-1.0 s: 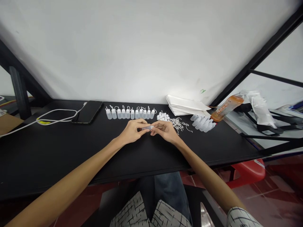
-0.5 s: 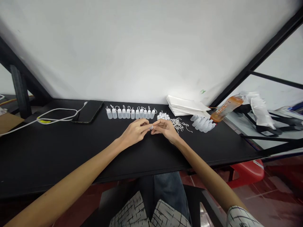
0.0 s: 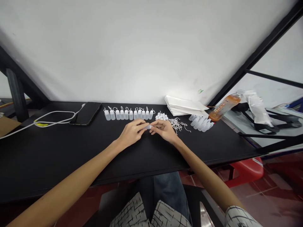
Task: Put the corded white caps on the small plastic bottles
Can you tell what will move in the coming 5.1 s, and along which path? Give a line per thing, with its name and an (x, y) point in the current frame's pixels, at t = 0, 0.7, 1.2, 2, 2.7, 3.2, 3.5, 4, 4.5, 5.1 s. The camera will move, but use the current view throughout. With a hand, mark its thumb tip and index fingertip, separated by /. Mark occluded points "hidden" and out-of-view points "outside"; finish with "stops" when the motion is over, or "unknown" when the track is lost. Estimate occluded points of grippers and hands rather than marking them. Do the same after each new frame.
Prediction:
small translucent plastic bottle: (148, 127) (148, 127) (144, 121) (140, 124) (142, 126) (144, 127) (145, 128) stops
thin white cap cord: hidden (152, 126) (151, 121) (141, 135) (140, 136) hidden hidden hidden hidden hidden
white needle-tip cap: hidden hidden hidden hidden (163, 126) (158, 124) (150, 127) stops
left hand: (146, 128)/(150, 126) (148, 128)/(149, 125) (147, 119)/(147, 124) (146, 125)/(142, 129) (148, 128)/(145, 130) (148, 129)/(147, 127) stops
right hand: (150, 128)/(150, 127) (152, 123)/(150, 125) (155, 123)/(153, 123) (170, 117)/(168, 118) (167, 123)/(166, 124) (160, 122)/(158, 124) (152, 126)/(151, 127) (150, 129)/(149, 127) (150, 128)/(150, 130) (150, 130)/(150, 127)

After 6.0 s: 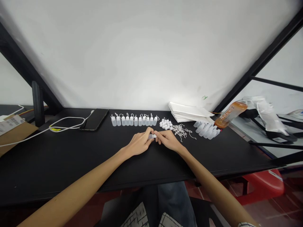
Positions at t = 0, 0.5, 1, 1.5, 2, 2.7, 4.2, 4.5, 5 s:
thin white cap cord: hidden hidden hidden hidden hidden (152, 142) (155, 132) (154, 135) (154, 136)
white needle-tip cap: (155, 136) (155, 137) (154, 136) (154, 135) (155, 137) (155, 134) (151, 130) (151, 131) (152, 133)
left hand: (152, 138)/(153, 135) (152, 139)/(153, 135) (152, 139)/(154, 136) (151, 137)/(153, 133) (152, 139)/(154, 133) (153, 135)/(155, 135) (151, 132)/(151, 135) stops
right hand: (155, 132)/(158, 143) (154, 133)/(160, 143) (153, 136)/(158, 141) (154, 137)/(154, 138) (154, 136)/(156, 140) (156, 132)/(158, 138) (158, 128)/(157, 129) (159, 129)/(156, 133) (158, 130)/(155, 135)

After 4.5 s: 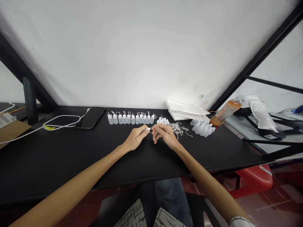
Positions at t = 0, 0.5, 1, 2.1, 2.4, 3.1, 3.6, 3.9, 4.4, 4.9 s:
small translucent plastic bottle: (146, 130) (147, 131) (146, 134) (144, 128) (141, 127) (110, 126) (101, 124) (104, 121) stops
thin white cap cord: (151, 132) (151, 134) (151, 137) (151, 128) (146, 123) (110, 116) (102, 115) (104, 112) stops
white needle-tip cap: (148, 129) (149, 130) (149, 133) (147, 127) (143, 125) (109, 123) (100, 121) (103, 117) stops
left hand: (149, 129)/(148, 135) (150, 130)/(148, 137) (150, 133)/(149, 139) (147, 130)/(147, 133) (145, 130)/(145, 125) (113, 129)/(110, 128) (105, 127)/(103, 126) (107, 124)/(105, 124) (107, 125)/(107, 123) (113, 131)/(115, 125)
right hand: (155, 126)/(153, 131) (154, 128)/(152, 132) (153, 132)/(153, 137) (157, 126)/(155, 130) (155, 129)/(155, 135) (156, 129)/(157, 134) (156, 129)/(159, 135) (156, 129)/(159, 135) (156, 129)/(159, 135) (176, 119)/(173, 119)

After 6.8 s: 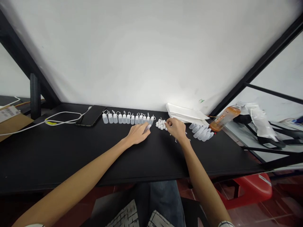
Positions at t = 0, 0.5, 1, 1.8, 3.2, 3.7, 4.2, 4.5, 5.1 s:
small translucent plastic bottle: (148, 128) (148, 130) (148, 130) (149, 131) (150, 134) stops
thin white cap cord: hidden (170, 133) (169, 134) (169, 136) (155, 139) stops
left hand: (148, 130)/(147, 130) (148, 131)/(147, 132) (148, 131)/(147, 132) (150, 133)/(148, 133) (150, 137)/(150, 136) (150, 138)/(151, 135) (151, 137)/(149, 137) (151, 137)/(149, 137) (149, 137)/(152, 133)
right hand: (164, 123)/(163, 123) (171, 131)/(172, 133) (168, 132)/(170, 135) (167, 136)/(170, 136) (154, 135)/(152, 135) (154, 136)/(152, 137) (153, 136)/(150, 136) (154, 136)/(150, 135) (151, 137)/(149, 136)

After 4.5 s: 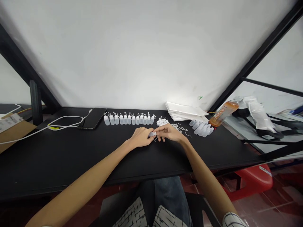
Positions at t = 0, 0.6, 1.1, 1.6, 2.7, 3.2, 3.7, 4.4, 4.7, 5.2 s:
small translucent plastic bottle: (152, 134) (152, 134) (152, 130) (152, 127) (152, 130) (151, 128) (150, 128) (151, 130) (151, 127) (150, 129)
left hand: (153, 136)/(151, 135) (151, 136)/(153, 132) (151, 134)/(154, 128) (153, 125)/(154, 128) (152, 127)/(153, 133) (152, 129)/(153, 129) (152, 129)/(155, 127) (151, 130)/(156, 128) (152, 128)/(155, 123) (152, 129)/(154, 128)
right hand: (155, 135)/(152, 134) (153, 136)/(151, 135) (154, 129)/(154, 134) (156, 126)/(154, 126) (153, 132)/(152, 130) (155, 129)/(156, 128) (154, 128)/(154, 126) (154, 129)/(156, 128) (155, 128)/(155, 126) (153, 130)/(153, 128)

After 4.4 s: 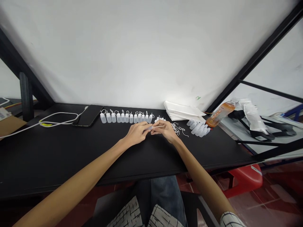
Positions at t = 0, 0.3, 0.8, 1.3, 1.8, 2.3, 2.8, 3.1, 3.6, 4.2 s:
left hand: (149, 129)/(154, 127) (150, 127)/(154, 122) (150, 128)/(152, 127) (150, 127)/(153, 121) (151, 128)/(153, 125) (150, 127)/(153, 126) (150, 126)/(151, 122) (148, 128)/(150, 125) (147, 126)/(151, 126) (150, 126)/(153, 125)

